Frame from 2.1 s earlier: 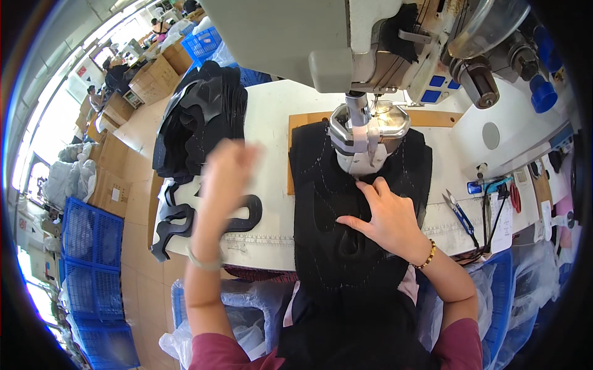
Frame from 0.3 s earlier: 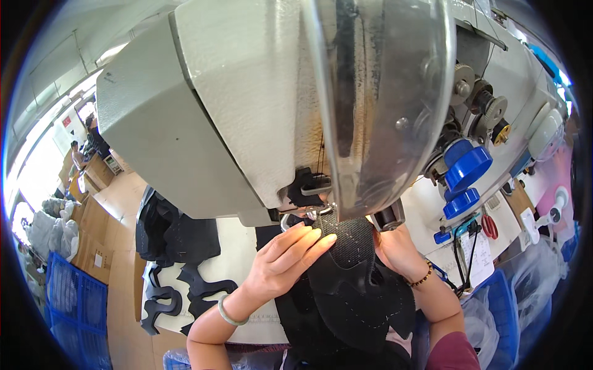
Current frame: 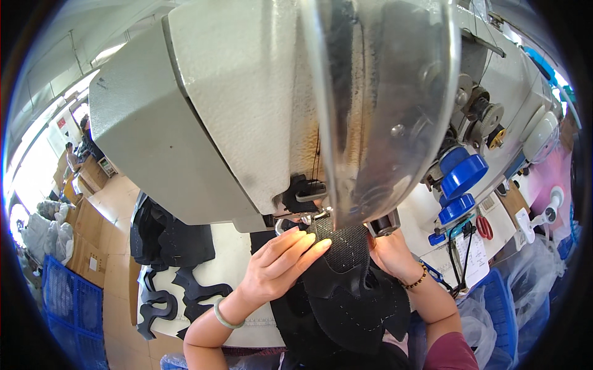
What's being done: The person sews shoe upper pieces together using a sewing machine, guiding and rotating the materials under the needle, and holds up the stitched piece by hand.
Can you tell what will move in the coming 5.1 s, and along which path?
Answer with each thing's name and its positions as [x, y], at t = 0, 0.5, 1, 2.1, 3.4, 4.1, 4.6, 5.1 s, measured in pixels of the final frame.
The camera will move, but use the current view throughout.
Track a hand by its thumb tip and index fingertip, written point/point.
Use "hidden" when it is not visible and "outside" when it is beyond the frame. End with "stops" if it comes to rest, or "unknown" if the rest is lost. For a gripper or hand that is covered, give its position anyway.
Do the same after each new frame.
black mesh shoe upper with side overlays: [352, 285] [350, 286] [351, 281] [344, 270] [341, 264] [322, 234] [304, 241] [315, 231]
left hand: [301, 256]/[323, 246] [301, 256]/[323, 243] [321, 287]/[334, 282] [292, 254]/[316, 242] [317, 270]/[307, 254] [289, 242]/[290, 233] [274, 237]/[277, 227] [278, 229]/[277, 225]
right hand: [358, 221]/[355, 207] [372, 229]/[359, 216] [363, 242]/[349, 233] [353, 216]/[355, 208] [368, 231]/[351, 216] [357, 252]/[343, 240] [342, 258]/[338, 235] [337, 256]/[332, 237]

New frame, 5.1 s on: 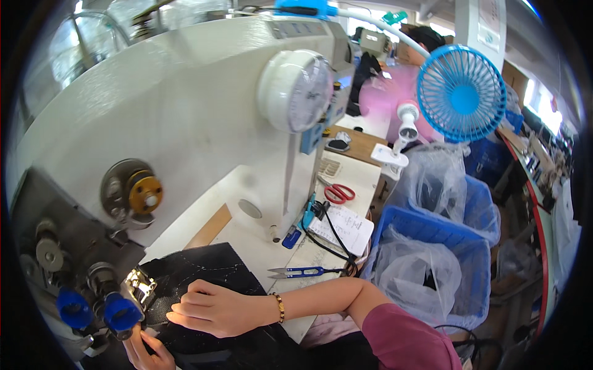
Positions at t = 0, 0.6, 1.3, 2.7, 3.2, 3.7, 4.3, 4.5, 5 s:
black mesh shoe upper with side overlays: [162, 316] [172, 314] [181, 323] [171, 325] [179, 314] [193, 320] [208, 321] stops
left hand: [138, 331]/[138, 327] [145, 331]/[142, 328] [177, 355]/[158, 329] [177, 341]/[167, 326] [171, 333]/[160, 321] [182, 332]/[171, 320] [174, 329]/[170, 321] [171, 329]/[165, 320] [171, 330]/[170, 325]
right hand: [195, 325]/[172, 316] [200, 334]/[170, 322] [200, 321]/[168, 310] [210, 288]/[176, 300] [206, 294]/[171, 304] [216, 322]/[186, 314] [196, 293]/[186, 285] [197, 307]/[185, 291] [204, 328]/[217, 327]

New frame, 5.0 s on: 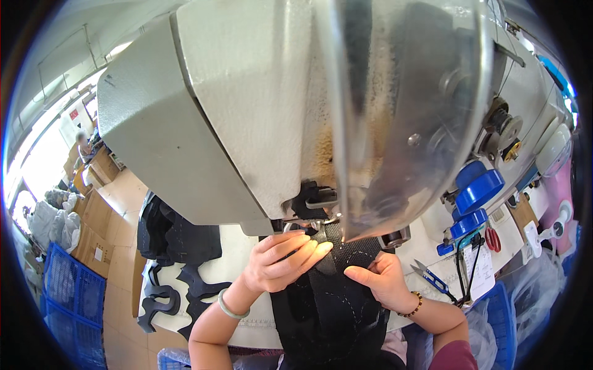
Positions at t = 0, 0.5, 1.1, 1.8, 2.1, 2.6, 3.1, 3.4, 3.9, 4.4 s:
black mesh shoe upper with side overlays: [345, 268] [337, 270] [333, 267] [321, 248] [369, 274] [351, 314] stops
black U-shaped overlay piece: [199, 294] [199, 294] [199, 294] [208, 295] [209, 295] [211, 295] hidden hidden hidden hidden
left hand: [312, 252]/[323, 248] [298, 248]/[316, 243] [297, 252]/[314, 239] [290, 245]/[295, 230] [271, 239]/[271, 222] [202, 279]/[187, 279] [214, 221]/[210, 221] [214, 195]/[209, 196] [203, 198]/[200, 199] unknown
right hand: [346, 270]/[353, 277] [346, 276]/[353, 276] [356, 263]/[354, 254] [407, 164]/[415, 161] [411, 341]/[382, 339] [395, 298]/[398, 286] [331, 230]/[346, 230] [310, 261]/[325, 258] [417, 337]/[421, 337] [486, 348]/[483, 354]

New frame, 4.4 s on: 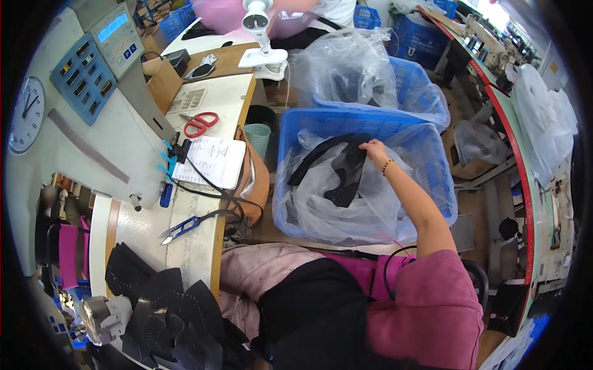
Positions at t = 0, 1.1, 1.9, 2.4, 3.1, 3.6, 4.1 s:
black shoe upper with stitched U-shaped overlay: [341, 165] [281, 241] [280, 241] [281, 241] [281, 236] [277, 212] [263, 215]
right hand: [361, 146]/[367, 151] [314, 191]/[289, 186] [302, 191]/[291, 189] [303, 191]/[293, 190] [303, 185]/[297, 184] [312, 164]/[301, 149] [317, 171]/[307, 162]

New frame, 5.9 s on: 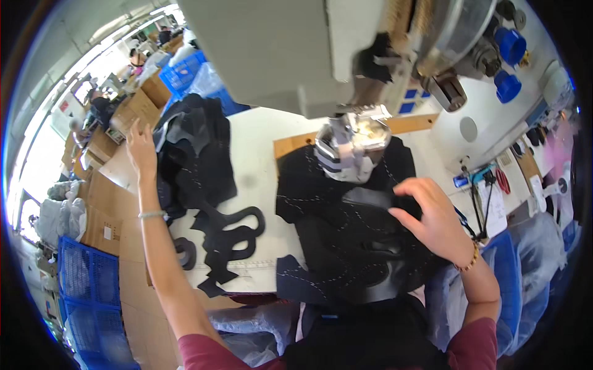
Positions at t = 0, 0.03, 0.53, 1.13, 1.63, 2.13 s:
black mesh shoe upper with side overlays: [357, 240] [357, 240] [350, 242] [343, 223] [358, 213] [378, 219]
black U-shaped overlay piece: [230, 237] [230, 237] [226, 242] [219, 248] [222, 251] [222, 251]
left hand: [166, 142]/[157, 136] [175, 139]/[167, 134] [190, 217]/[185, 230] [178, 216]/[190, 222] [355, 210]/[348, 223] [383, 216]/[384, 157]
right hand: [391, 221]/[397, 201] [395, 212]/[404, 187] [371, 216]/[375, 193] [376, 185]/[370, 176] [372, 179]/[365, 164] [404, 196]/[402, 180]

